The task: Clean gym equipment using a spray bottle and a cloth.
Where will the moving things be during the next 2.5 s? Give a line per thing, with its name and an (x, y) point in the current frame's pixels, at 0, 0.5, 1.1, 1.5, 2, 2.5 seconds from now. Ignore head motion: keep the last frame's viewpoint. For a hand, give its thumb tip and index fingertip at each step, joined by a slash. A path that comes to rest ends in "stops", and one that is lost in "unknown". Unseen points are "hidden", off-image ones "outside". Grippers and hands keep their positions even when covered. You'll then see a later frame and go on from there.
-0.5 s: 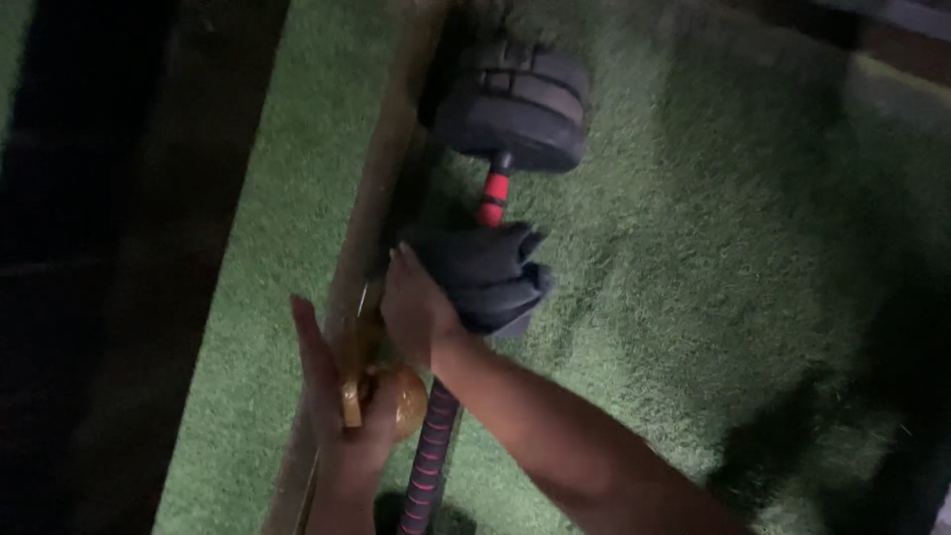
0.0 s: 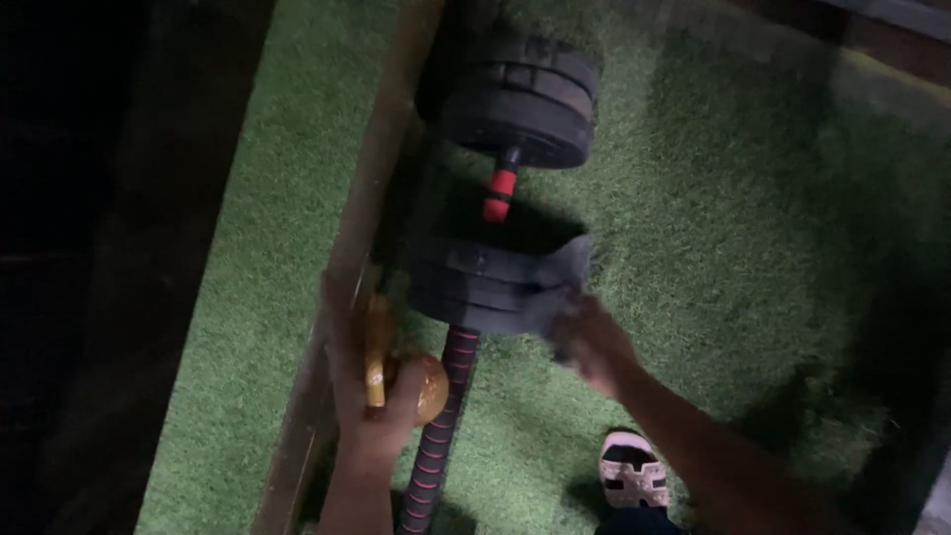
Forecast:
orange spray bottle: (401, 379) (424, 375) (428, 389) (432, 401) (442, 440) (472, 434)
dark gray cloth: (562, 294) (543, 258) (553, 255) (553, 277) (625, 327) (627, 255)
left hand: (415, 364)/(331, 285) (431, 354)/(359, 273) (443, 370)/(380, 292) (455, 384)/(388, 304) (461, 427)/(413, 321) (505, 424)/(482, 344)
right hand: (572, 357)/(544, 321) (440, 300)/(426, 260) (497, 280)/(499, 257) (530, 323)/(498, 282) (642, 285)/(628, 286) (673, 279)/(686, 231)

